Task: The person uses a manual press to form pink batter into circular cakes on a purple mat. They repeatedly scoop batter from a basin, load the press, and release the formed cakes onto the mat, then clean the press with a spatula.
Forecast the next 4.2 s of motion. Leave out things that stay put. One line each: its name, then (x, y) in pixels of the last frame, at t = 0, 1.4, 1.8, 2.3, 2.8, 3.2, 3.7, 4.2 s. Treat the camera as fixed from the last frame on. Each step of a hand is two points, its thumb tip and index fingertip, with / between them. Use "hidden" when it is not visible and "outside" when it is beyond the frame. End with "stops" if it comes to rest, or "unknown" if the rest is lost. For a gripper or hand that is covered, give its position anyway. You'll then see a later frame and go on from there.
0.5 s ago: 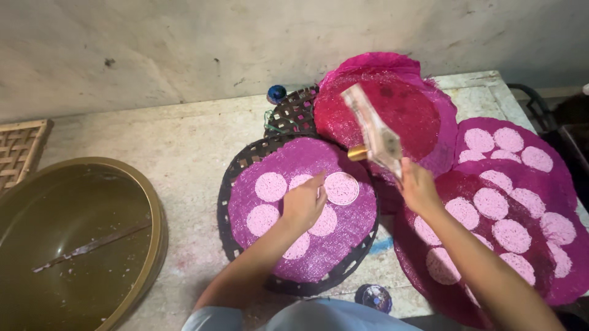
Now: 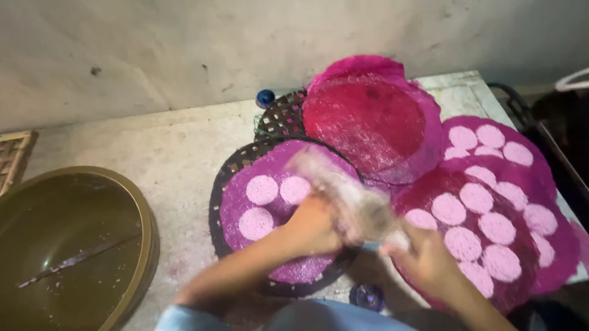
manual batter press: (354, 202) (110, 242) (104, 249) stops
white ring mold: (329, 189) (329, 189) (329, 189) (308, 186) (68, 291) (68, 291) (68, 291) hidden
left hand: (352, 232)/(347, 202) (38, 312)/(20, 278) (134, 303)/(118, 280) (206, 285)/(183, 270) (220, 289)/(203, 272) (253, 255)/(249, 241) (246, 271)/(236, 254) (263, 262)/(239, 241)
right hand: (389, 248)/(392, 235) (66, 301)/(57, 284) (322, 224)/(330, 203) (298, 214)/(294, 165) (307, 171)/(309, 137) (401, 149)/(386, 138) (371, 178)/(370, 158) (473, 264)/(479, 250)

